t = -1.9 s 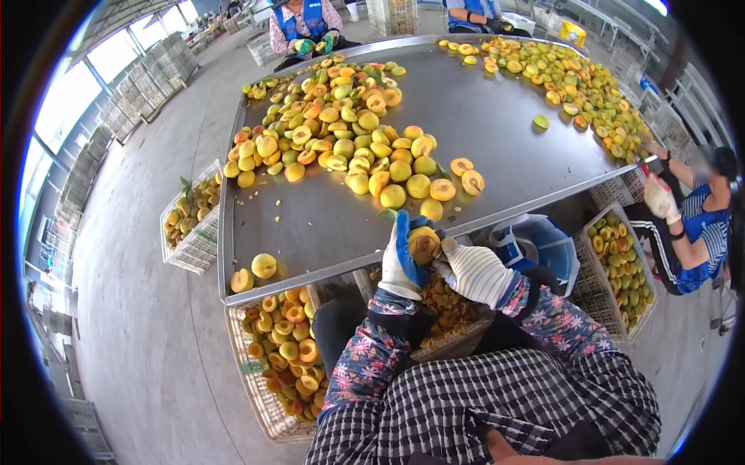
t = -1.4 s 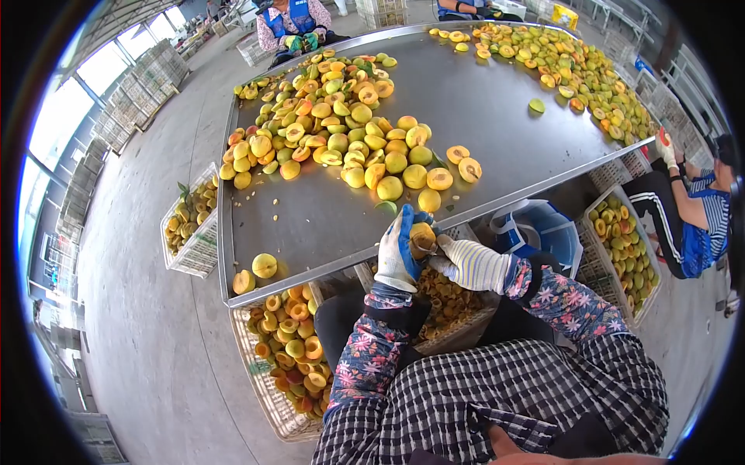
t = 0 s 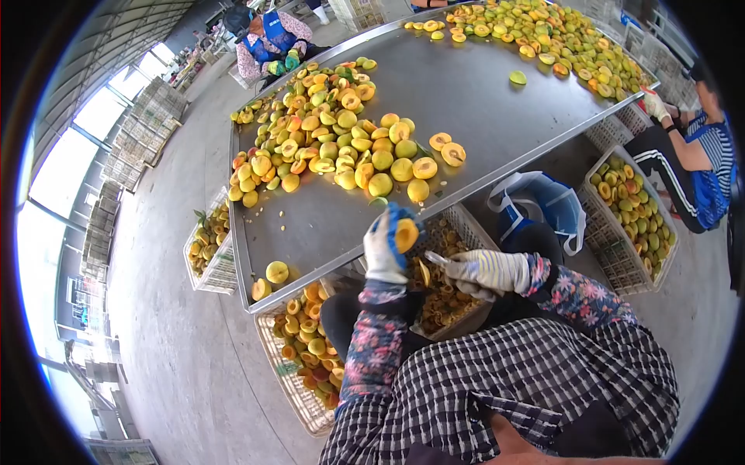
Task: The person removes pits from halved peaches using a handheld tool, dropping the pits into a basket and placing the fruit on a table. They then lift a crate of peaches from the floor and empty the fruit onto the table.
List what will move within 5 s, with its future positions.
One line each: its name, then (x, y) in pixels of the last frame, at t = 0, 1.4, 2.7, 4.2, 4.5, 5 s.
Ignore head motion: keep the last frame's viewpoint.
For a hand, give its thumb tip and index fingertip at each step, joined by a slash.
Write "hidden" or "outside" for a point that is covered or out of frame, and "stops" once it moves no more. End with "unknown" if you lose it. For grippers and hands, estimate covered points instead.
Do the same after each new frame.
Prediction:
metal loop pitting tool: (440, 259) (471, 196) (411, 228) (412, 241) (403, 233) (401, 244)
yellow peach half: (454, 153) (449, 166) (392, 223) (396, 235) (385, 227) (392, 226)
left hand: (390, 211)/(401, 210) (455, 174)/(443, 157) (370, 211)/(388, 199) (365, 212)/(396, 216) (363, 218)/(377, 207) (368, 217)/(385, 211)
right hand: (446, 268)/(454, 284) (474, 205)/(467, 211) (411, 243)/(416, 225) (412, 254)/(410, 248) (398, 244)/(400, 250) (393, 246)/(405, 259)

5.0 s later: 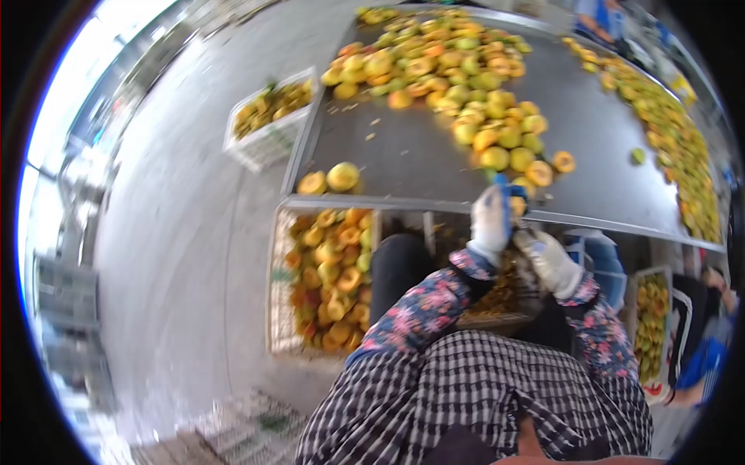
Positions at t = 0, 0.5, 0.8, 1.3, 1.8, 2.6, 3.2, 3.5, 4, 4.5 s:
metal loop pitting tool: (523, 230) (523, 226) (528, 236) (547, 265) (546, 272) (499, 230) hidden hidden hidden (678, 276)
yellow peach half: (516, 207) (518, 211) (520, 222) (445, 223) hidden hidden hidden hidden hidden hidden
left hand: (498, 183)/(513, 189) (508, 177)/(523, 192) (515, 186)/(523, 206) (444, 204)/(454, 197) (336, 246)/(314, 235) (352, 319)/(352, 307) (372, 256)/(360, 237) (361, 287)/(350, 273) (413, 167)/(414, 154) (554, 191)/(547, 165)
right hand: (519, 228)/(513, 245) (523, 231)/(517, 245) (533, 239)/(523, 262) (548, 278)/(549, 276) (546, 278)/(548, 283) (494, 242)/(486, 220) (672, 330)/(641, 280) (692, 318)/(675, 283) (710, 329)/(706, 315) (686, 285)/(667, 271)

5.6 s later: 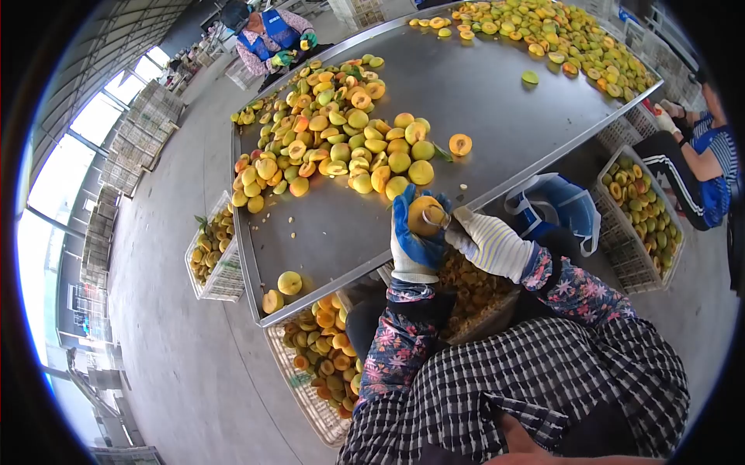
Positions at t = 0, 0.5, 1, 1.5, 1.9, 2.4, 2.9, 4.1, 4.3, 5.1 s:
metal loop pitting tool: (446, 222) (449, 226) (439, 227) (442, 230) (435, 231) (445, 235) (454, 239) (480, 274) (481, 262) (458, 241)
yellow peach half: (425, 216) (428, 218) (426, 219) (428, 222) (423, 215) (431, 225) (443, 228) hidden hidden hidden
yellow peach half: (432, 204) (432, 204) (432, 204) (432, 204) (432, 204) (432, 204) (432, 204) (432, 204) (436, 210) (443, 229)
left hand: (396, 200)/(416, 187) (399, 205)/(418, 195) (404, 210)/(413, 199) (404, 208)/(423, 201) (401, 213)/(411, 197) (398, 205)/(426, 200) (417, 202)/(439, 205) (386, 230)/(375, 223) (440, 203)/(421, 194) (411, 214)/(438, 205)
right hand: (452, 233)/(453, 227) (454, 236)/(456, 223) (446, 243)/(446, 226) (451, 237)/(446, 239) (439, 241)/(442, 233) (444, 246)/(442, 251) (455, 244)/(450, 243) (496, 283)/(475, 264) (493, 277)/(479, 251) (465, 253)/(471, 236)

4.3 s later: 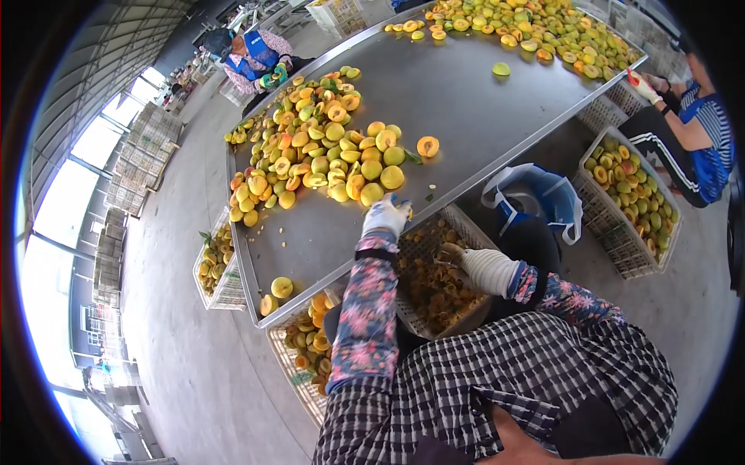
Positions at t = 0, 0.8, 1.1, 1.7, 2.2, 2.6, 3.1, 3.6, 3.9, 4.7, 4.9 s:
metal loop pitting tool: (448, 258) (410, 241) (413, 242) (418, 242) (418, 251) (418, 262) (416, 261) (438, 267) (450, 231) (444, 216) (415, 218)
yellow peach half: (405, 212) (397, 231) (397, 239) (401, 240) (402, 245) (408, 255) (401, 249) hidden hidden hidden hidden
yellow peach half: (427, 146) (427, 146) (427, 146) (427, 146) (427, 146) (427, 146) (427, 146) (427, 146) (427, 146) (395, 200) (392, 219)
left hand: (407, 205)/(391, 198) (367, 220)/(391, 209) (367, 222)/(391, 216) (383, 227)/(396, 214) (367, 228)/(398, 224) (371, 226)/(412, 237) (361, 224)/(398, 229) (312, 275)/(300, 265) (414, 149)/(405, 135) (392, 192)/(398, 181) (362, 207)/(387, 194)
right hand: (461, 272)/(445, 248) (417, 251)/(423, 235) (429, 252)/(428, 234) (427, 262)/(426, 261) (424, 259)/(423, 262) (423, 270)/(421, 281) (426, 265)/(427, 286) (445, 280)/(446, 274) (453, 240)/(447, 248) (450, 229)/(445, 227) (422, 236)/(426, 225)

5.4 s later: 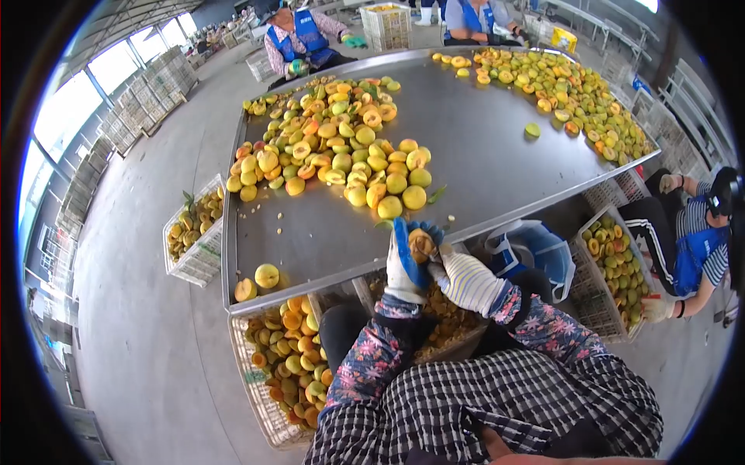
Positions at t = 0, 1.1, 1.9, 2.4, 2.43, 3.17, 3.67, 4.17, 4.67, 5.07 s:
metal loop pitting tool: (431, 255) (423, 246) (424, 260) (436, 269) (437, 269) (469, 303) (452, 284) (456, 275) (433, 250) (425, 259)
yellow peach half: (421, 243) (410, 242) (416, 247) (433, 258) (434, 258) hidden hidden hidden hidden hidden
yellow peach half: (390, 208) (390, 208) (390, 208) (390, 208) (390, 208) (390, 208) (390, 202) (377, 198) (409, 242) (411, 248)
left hand: (396, 227)/(415, 223) (389, 225)/(397, 208) (409, 233)/(417, 219) (423, 229)/(440, 242) (424, 227)/(441, 240) (337, 269)/(335, 266) (408, 210)/(399, 193) (397, 202)/(393, 194) (385, 225)/(412, 217) (399, 232)/(411, 226)
right hand: (433, 268)/(441, 256) (423, 265)/(433, 253) (426, 274)/(429, 260) (449, 267)/(443, 292) (449, 266)/(443, 292) (475, 315)/(475, 298) (459, 300)/(455, 285) (463, 292)/(458, 278) (437, 263)/(436, 252) (425, 270)/(423, 260)

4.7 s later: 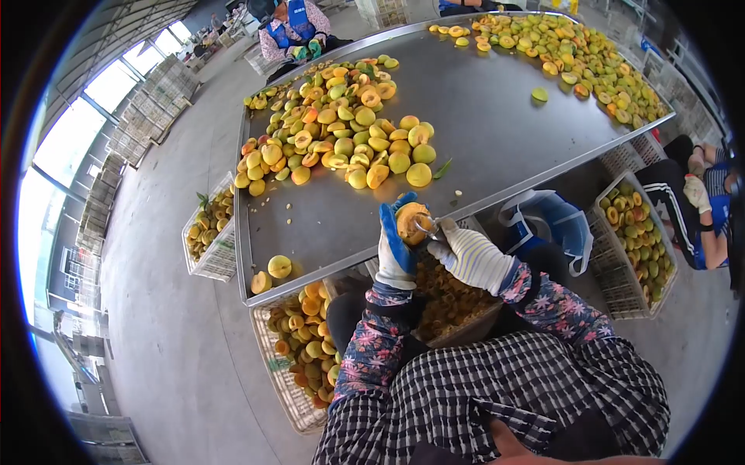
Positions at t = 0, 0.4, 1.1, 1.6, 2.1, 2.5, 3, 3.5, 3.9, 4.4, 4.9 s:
metal loop pitting tool: (432, 230) (428, 239) (417, 240) (420, 244) (424, 244) (438, 246) (454, 270) (459, 285) (455, 269) (455, 246) (427, 225)
orange-yellow peach half: (377, 176) (377, 176) (377, 176) (377, 176) (377, 176) (377, 176) (377, 176) (377, 176) (359, 167) (382, 185) (413, 217)
left hand: (380, 208)/(410, 197) (395, 215)/(410, 206) (379, 212)/(401, 210) (394, 210)/(410, 214) (392, 203)/(412, 209) (415, 204)/(430, 209) (403, 210)/(421, 213) (299, 282)/(289, 269) (389, 183)/(373, 160) (377, 175)/(385, 172) (382, 205)/(406, 191)
right hand: (437, 243)/(436, 232) (428, 251)/(427, 240) (419, 258)/(421, 242) (419, 256)/(424, 265) (432, 244)/(430, 269) (444, 250)/(444, 276) (464, 286)/(466, 297) (470, 297)/(468, 281) (463, 284)/(460, 268) (460, 263)/(458, 252) (433, 238)/(440, 230)

